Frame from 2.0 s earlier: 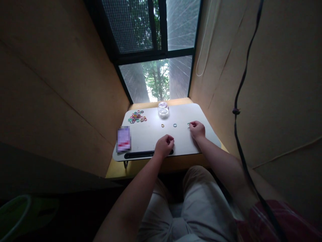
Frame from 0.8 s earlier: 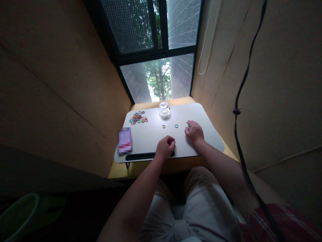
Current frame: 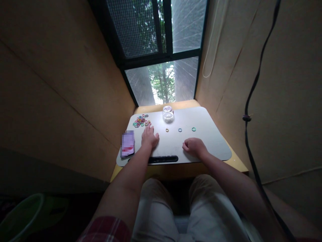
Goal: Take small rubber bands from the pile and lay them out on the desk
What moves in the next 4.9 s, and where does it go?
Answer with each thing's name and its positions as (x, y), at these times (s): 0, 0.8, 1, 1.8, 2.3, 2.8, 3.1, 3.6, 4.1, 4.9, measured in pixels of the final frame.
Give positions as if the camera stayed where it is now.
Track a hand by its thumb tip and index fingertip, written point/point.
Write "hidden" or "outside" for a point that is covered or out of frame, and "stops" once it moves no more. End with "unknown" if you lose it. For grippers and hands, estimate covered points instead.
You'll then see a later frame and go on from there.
purple rubber band: hidden hidden hidden hidden hidden (148, 129) (153, 133) (176, 142) stops
left hand: (157, 133)/(154, 127) (148, 129)/(148, 128) (146, 128)/(146, 126) (147, 128)/(145, 126) (144, 129)/(146, 126) (148, 129)/(148, 127) (153, 133)/(152, 132) (173, 141)/(175, 141) (175, 144)/(175, 142) (174, 142)/(173, 143)
right hand: (184, 144)/(187, 148) (184, 143)/(187, 147) (184, 143)/(187, 147) (184, 143)/(187, 147) (184, 142)/(187, 147) (184, 143)/(187, 147) (184, 143)/(187, 147) (178, 143)/(178, 141) (178, 144)/(177, 145) (180, 144)/(178, 140)

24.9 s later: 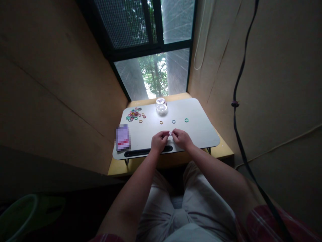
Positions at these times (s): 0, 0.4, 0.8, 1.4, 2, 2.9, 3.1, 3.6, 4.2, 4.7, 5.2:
purple rubber band: (171, 134) (170, 134) (170, 135) (170, 135) (171, 135) (170, 136) (169, 135) (163, 129) stops
left hand: (168, 135)/(169, 132) (168, 134)/(169, 135) (168, 133)/(169, 139) (168, 134)/(170, 138) (170, 136)/(169, 138) (169, 135)/(169, 136) (168, 134)/(168, 135) (163, 128)/(162, 128) (162, 129)/(163, 128) (155, 124)/(154, 120) (145, 118)/(147, 119)

